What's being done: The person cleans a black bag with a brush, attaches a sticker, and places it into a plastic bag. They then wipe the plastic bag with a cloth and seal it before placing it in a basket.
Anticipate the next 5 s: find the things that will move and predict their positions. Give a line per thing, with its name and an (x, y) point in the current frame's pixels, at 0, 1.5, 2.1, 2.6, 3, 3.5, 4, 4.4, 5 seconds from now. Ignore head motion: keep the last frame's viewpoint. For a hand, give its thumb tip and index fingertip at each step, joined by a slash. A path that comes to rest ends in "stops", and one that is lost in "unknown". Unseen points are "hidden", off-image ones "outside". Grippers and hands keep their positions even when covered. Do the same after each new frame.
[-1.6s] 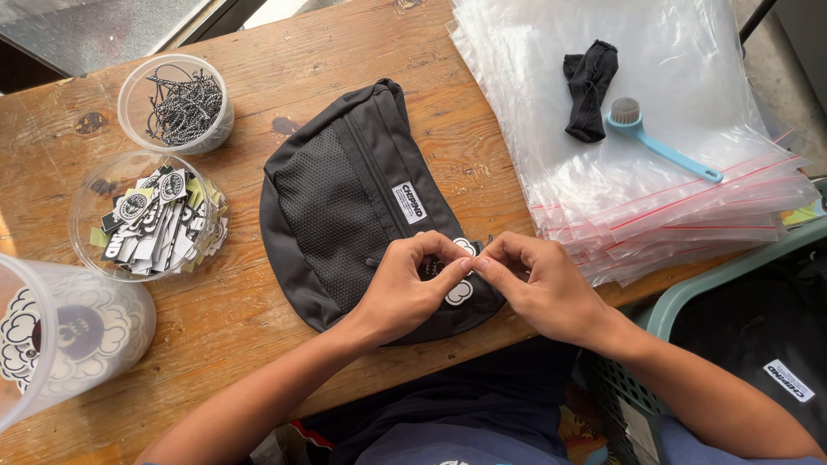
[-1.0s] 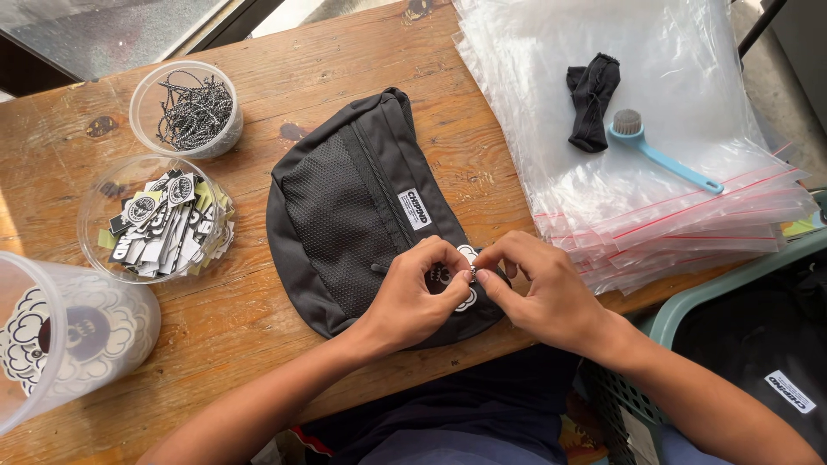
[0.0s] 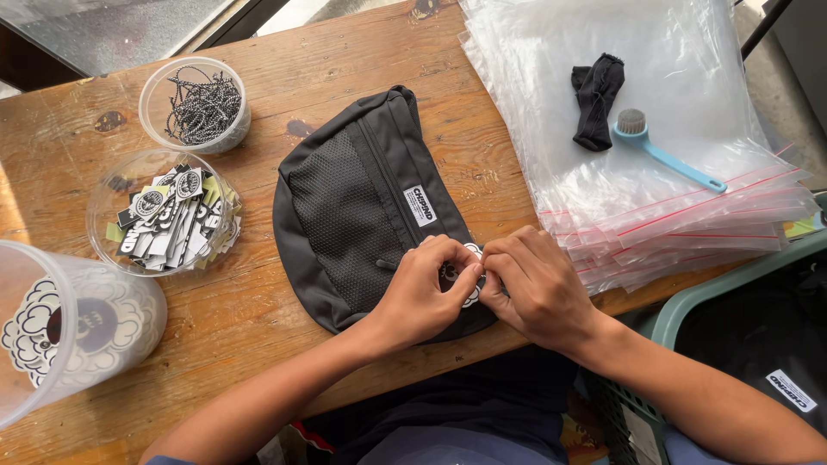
black pouch bag with mesh pocket: (381, 216) (381, 216) (381, 216) (381, 216) (381, 216) (381, 216) (381, 216) (369, 221) (739, 286)
skull and crossbones tag: (460, 274) (462, 274) (464, 273) (464, 272) (464, 275) (465, 278) (416, 284) (410, 287) (618, 314)
left hand: (479, 268)/(475, 272) (475, 272)/(469, 277) (477, 269)/(472, 277) (475, 268)/(477, 270) (474, 267)/(476, 269) (475, 287)/(477, 271) (426, 415)/(429, 412) (394, 365)/(395, 353) (571, 266)/(556, 280)
right hand: (494, 262)/(488, 270) (485, 263)/(486, 265) (492, 269)/(491, 273) (494, 267)/(495, 271) (495, 263)/(488, 268) (490, 289)/(488, 287) (382, 167)/(381, 136) (377, 130)/(378, 96) outside

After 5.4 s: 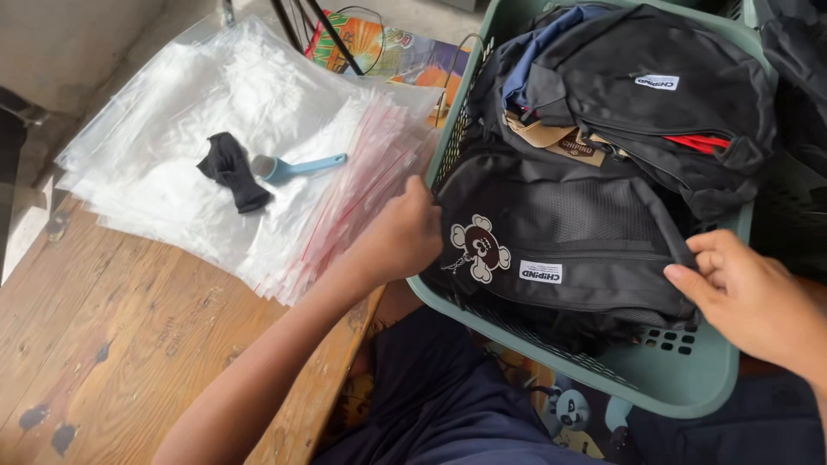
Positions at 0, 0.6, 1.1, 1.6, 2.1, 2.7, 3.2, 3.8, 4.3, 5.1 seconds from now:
black pouch bag with mesh pocket: (562, 239) (516, 239) stops
skull and crossbones tag: (481, 248) (467, 261) stops
light blue brush: (297, 168) (297, 168) (287, 166) (299, 133) (298, 152) stops
black cloth: (234, 172) (234, 172) (234, 172) (175, 224) (84, 395) outside outside outside outside (115, 460)
clear zip plastic bag: hidden (257, 169) (257, 169) (187, 220) (94, 381) (94, 415) stops
left hand: (436, 213)/(422, 212) (318, 259)/(315, 251) (261, 272)/(264, 249) (178, 338)/(187, 331) outside outside/(51, 461) outside/(70, 460) outside outside outside
right hand: (671, 273)/(693, 246) (480, 206)/(495, 169) (307, 174)/(304, 158) (310, 140)/(318, 130) (160, 341)/(140, 318) outside outside outside outside (159, 459)/outside

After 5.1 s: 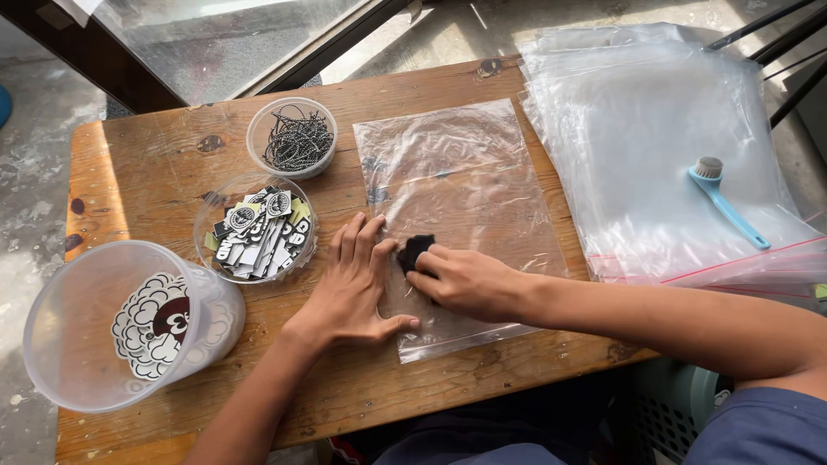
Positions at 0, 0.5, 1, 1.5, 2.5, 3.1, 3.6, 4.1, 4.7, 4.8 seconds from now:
black cloth: (415, 253) (471, 127) (495, 173) (432, 274) (533, 271) (389, 308) (376, 298) (387, 283) (383, 100) (408, 107)
left hand: (422, 331)/(394, 248) (424, 336)/(394, 250) (423, 338)/(397, 253) (425, 339)/(402, 252) (423, 348)/(409, 250) (394, 261)/(411, 252) (386, 257)/(407, 238) (412, 332)/(390, 213) (409, 322)/(420, 263) (404, 321)/(423, 268)
right hand: (430, 282)/(415, 279) (474, 147)/(479, 144) (498, 204)/(488, 192) (450, 304)/(438, 293) (536, 303)/(537, 292) (396, 349)/(389, 339) (389, 317)/(378, 312) (413, 290)/(395, 285) (395, 105)/(389, 96) (421, 116)/(414, 106)

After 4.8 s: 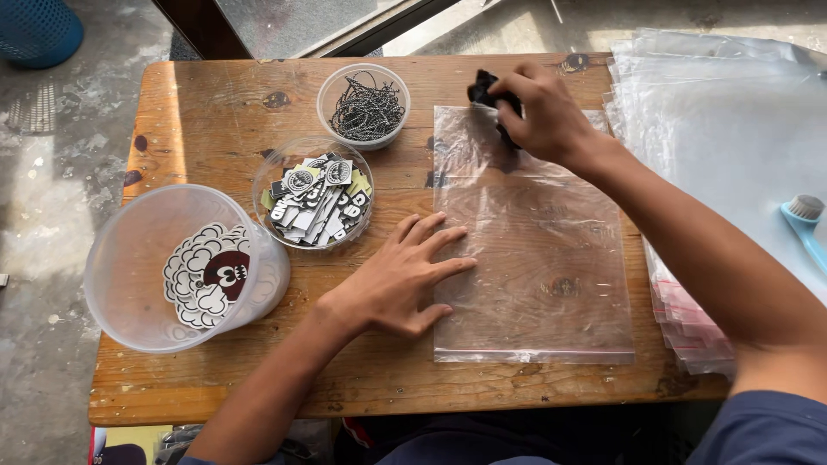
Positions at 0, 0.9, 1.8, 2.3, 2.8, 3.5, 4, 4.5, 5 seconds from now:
black cloth: (487, 93) (734, 203) (707, 211) (662, 232) (447, 267) (437, 244) (449, 320) (431, 197) (440, 133)
clear zip plastic bag: (529, 232) (545, 204) (521, 233) (550, 231) (518, 223) stops
left hand: (449, 315)/(477, 264) (426, 136)/(450, 152) (462, 217)/(447, 191) (467, 243)/(478, 203) (423, 247)/(452, 222) (417, 249)/(447, 216) (417, 248)/(454, 214) (455, 339)/(425, 202) (455, 335)/(442, 204)
right hand: (499, 105)/(493, 93) (780, 196)/(775, 176) (745, 202)/(734, 187) (680, 221)/(668, 206) (469, 279)/(451, 241) (447, 262)/(435, 238) (467, 306)/(441, 301) (432, 205)/(422, 201) (461, 135)/(440, 120)

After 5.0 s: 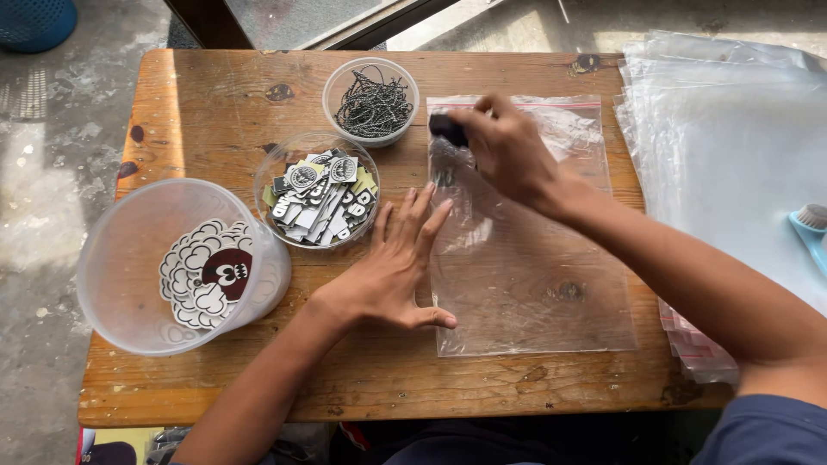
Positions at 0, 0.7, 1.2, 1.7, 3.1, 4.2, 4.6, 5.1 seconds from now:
black cloth: (448, 129) (517, 95) (442, 267) (567, 88) (595, 228) (426, 367) (440, 265) (440, 85)
left hand: (461, 337)/(450, 202) (457, 325)/(458, 218) (451, 323)/(450, 212) (448, 325)/(457, 224) (461, 327)/(461, 234) (443, 271)/(464, 232) (454, 326)/(439, 199) (447, 332)/(465, 221)
right hand: (470, 131)/(448, 116) (520, 117)/(522, 109) (466, 287)/(445, 275) (586, 105)/(573, 89) (605, 256)/(602, 235) (467, 387)/(430, 366) (453, 279)/(447, 274) (456, 94)/(443, 89)

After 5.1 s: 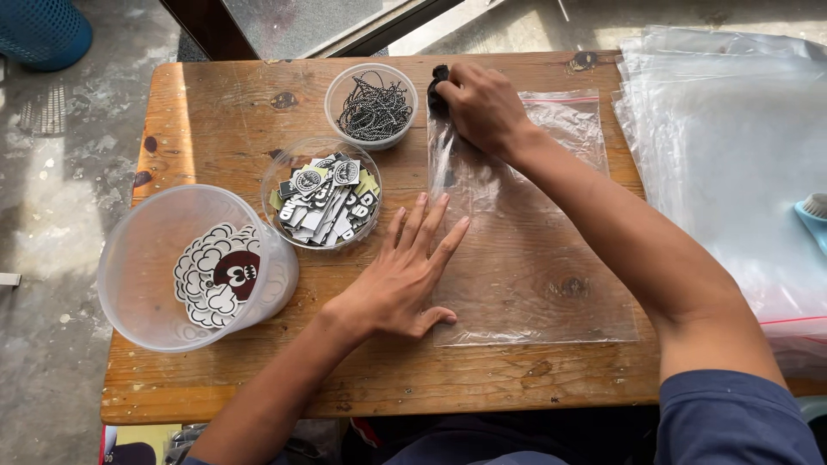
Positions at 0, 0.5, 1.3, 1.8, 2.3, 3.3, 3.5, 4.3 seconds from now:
black cloth: (439, 88) (440, 348) (709, 93) (759, 154) stops
clear zip plastic bag: (527, 217) (527, 217) (527, 217) (532, 246) (556, 180) (535, 194) (530, 190) (528, 178)
left hand: (452, 329)/(466, 220) (458, 269)/(460, 212) (460, 293)/(483, 244) (493, 268)/(492, 268) (412, 110)/(455, 132) (505, 288)/(498, 286) (510, 285)/(501, 282) (445, 288)/(454, 253)
right hand: (455, 96)/(442, 92) (471, 370)/(454, 355) (741, 88)/(739, 69) (712, 201)/(722, 171) (660, 232)/(644, 241) (560, 316)/(561, 268) (593, 262)/(584, 258) (655, 270)/(623, 225)

